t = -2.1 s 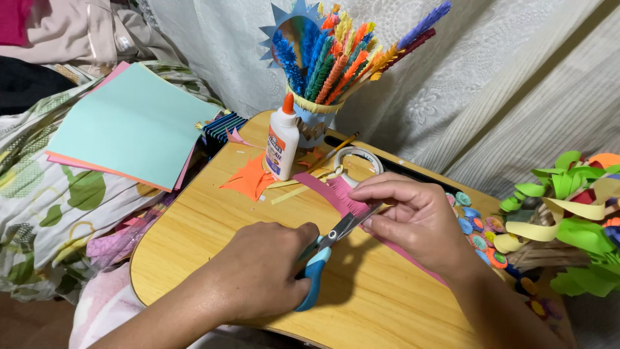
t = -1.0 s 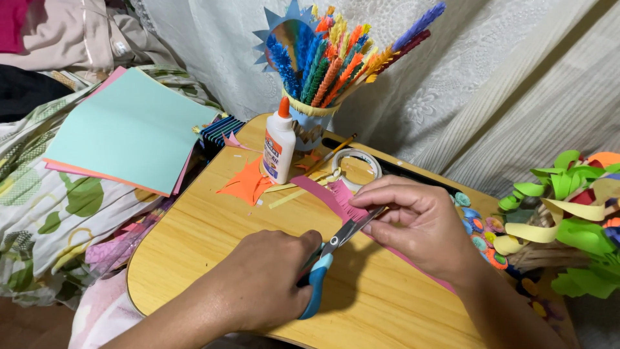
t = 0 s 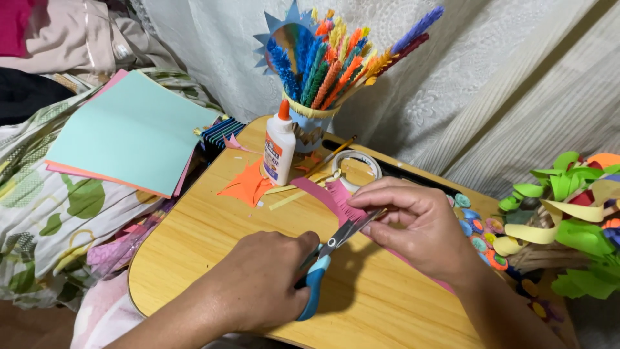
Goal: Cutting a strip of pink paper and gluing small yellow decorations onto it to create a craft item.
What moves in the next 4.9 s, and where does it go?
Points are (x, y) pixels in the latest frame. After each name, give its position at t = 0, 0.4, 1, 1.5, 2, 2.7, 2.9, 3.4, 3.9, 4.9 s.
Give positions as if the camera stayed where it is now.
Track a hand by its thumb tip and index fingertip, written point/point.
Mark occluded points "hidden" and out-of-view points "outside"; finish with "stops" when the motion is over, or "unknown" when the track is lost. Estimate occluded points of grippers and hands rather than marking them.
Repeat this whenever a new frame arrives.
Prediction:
right hand: (364, 226)/(351, 204) (364, 227)/(351, 205) (367, 228)/(353, 211) (366, 228)/(351, 208) (363, 228)/(354, 213) (370, 227)/(355, 208) (368, 227)/(354, 207) (366, 226)/(353, 207) (373, 228)/(355, 205) (379, 224)/(356, 207)

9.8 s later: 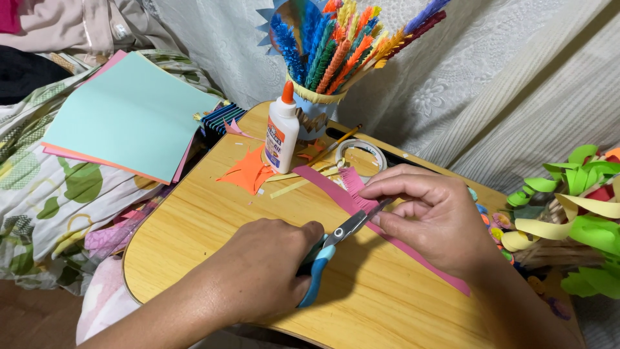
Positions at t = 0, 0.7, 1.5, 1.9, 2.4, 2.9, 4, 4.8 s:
right hand: (374, 219)/(361, 195) (376, 223)/(359, 197) (375, 227)/(359, 196) (377, 223)/(356, 198) (372, 222)/(357, 197) (372, 220)/(358, 197) (405, 181)/(369, 185) (381, 201)/(378, 184)

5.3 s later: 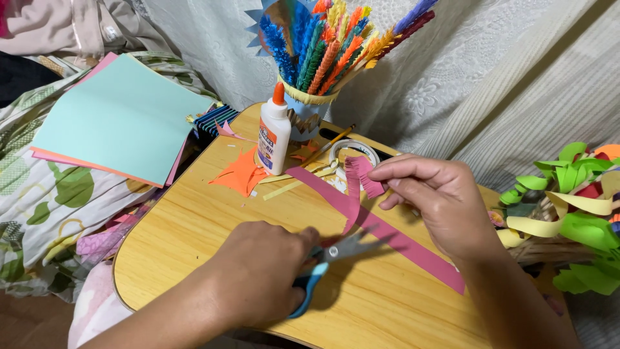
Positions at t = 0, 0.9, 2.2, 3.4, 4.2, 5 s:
blue-handled scissors: (326, 257) (361, 295) (392, 295) (389, 300) stops
fringed pink paper strip: (355, 194) (372, 217) (375, 215) (315, 209) (317, 214) (316, 214)
small yellow paper flower: hidden hidden (400, 173) (396, 186) (399, 173) (388, 182)
left hand: (300, 291)/(309, 248) (338, 296)/(338, 293) (368, 307)/(368, 300) (344, 184)/(346, 183) (351, 184)/(350, 186) (340, 173)/(356, 160)
right hand: (390, 184)/(375, 178) (403, 161)/(406, 156) (403, 162)/(402, 143) (403, 186)/(397, 168) (399, 189)/(398, 167) (374, 196)/(385, 176)

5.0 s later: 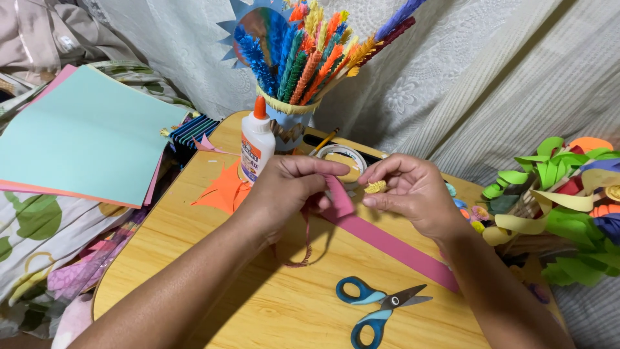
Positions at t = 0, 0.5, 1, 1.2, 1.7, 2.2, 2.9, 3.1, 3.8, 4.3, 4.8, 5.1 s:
fringed pink paper strip: (307, 238) (296, 269) (300, 275) stops
small yellow paper flower: (376, 187) (377, 184) (363, 199) (363, 204) (359, 200) (384, 182) (409, 162) (394, 170) (341, 205) (341, 210) (344, 212) (346, 212)
white glue bottle with orange cap: (257, 146) (257, 146) (257, 146) (257, 146) (257, 146) (257, 146) (247, 139) (320, 169) (289, 118) (282, 123) stops
left hand: (327, 182)/(342, 168) (343, 242)/(351, 220) (357, 202)/(361, 191) (353, 203)/(359, 195) (350, 193)/(356, 189) (310, 178)/(311, 168) (244, 155)/(254, 151) (287, 174)/(302, 145) (315, 151)/(302, 123) (305, 142)/(299, 124) (296, 143)/(296, 125) (298, 146)/(298, 125)
right hand: (363, 203)/(373, 182) (367, 194)/(377, 159) (364, 196)/(356, 179) (358, 199)/(354, 190) (358, 200)/(358, 185) (371, 185)/(381, 173) (398, 171)/(411, 149) (386, 177)/(396, 158) (332, 215)/(338, 193) (331, 219)/(346, 195) (335, 225)/(351, 204) (335, 226)/(352, 204)

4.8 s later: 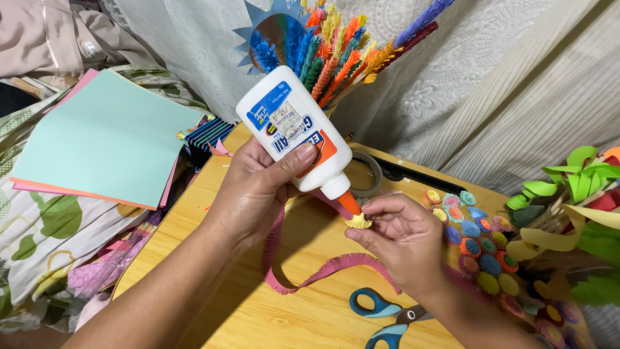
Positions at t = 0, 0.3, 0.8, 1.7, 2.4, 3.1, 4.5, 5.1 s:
fringed pink paper strip: (296, 288) (296, 288) (296, 288) (296, 288) (296, 288) (296, 288) (296, 288) (289, 260)
small yellow paper flower: (358, 222) (360, 223) (361, 223) (364, 218) (364, 217) (363, 216) (366, 202) (413, 172)
white glue bottle with orange cap: (294, 131) (295, 130) (296, 131) (291, 127) (293, 130) (279, 120) (280, 124) (281, 154)
left hand: (311, 152)/(311, 133) (313, 155)/(313, 134) (312, 157)/(314, 136) (311, 158)/(310, 132) (317, 161)/(313, 134) (304, 151)/(303, 129) (298, 152)/(295, 156) (393, 281)/(400, 270)
right hand: (349, 236)/(366, 214) (349, 236)/(367, 214) (351, 237)/(369, 215) (353, 232)/(372, 211) (352, 231)/(370, 211) (354, 228)/(370, 208) (356, 209)/(369, 188) (400, 177)/(417, 158)

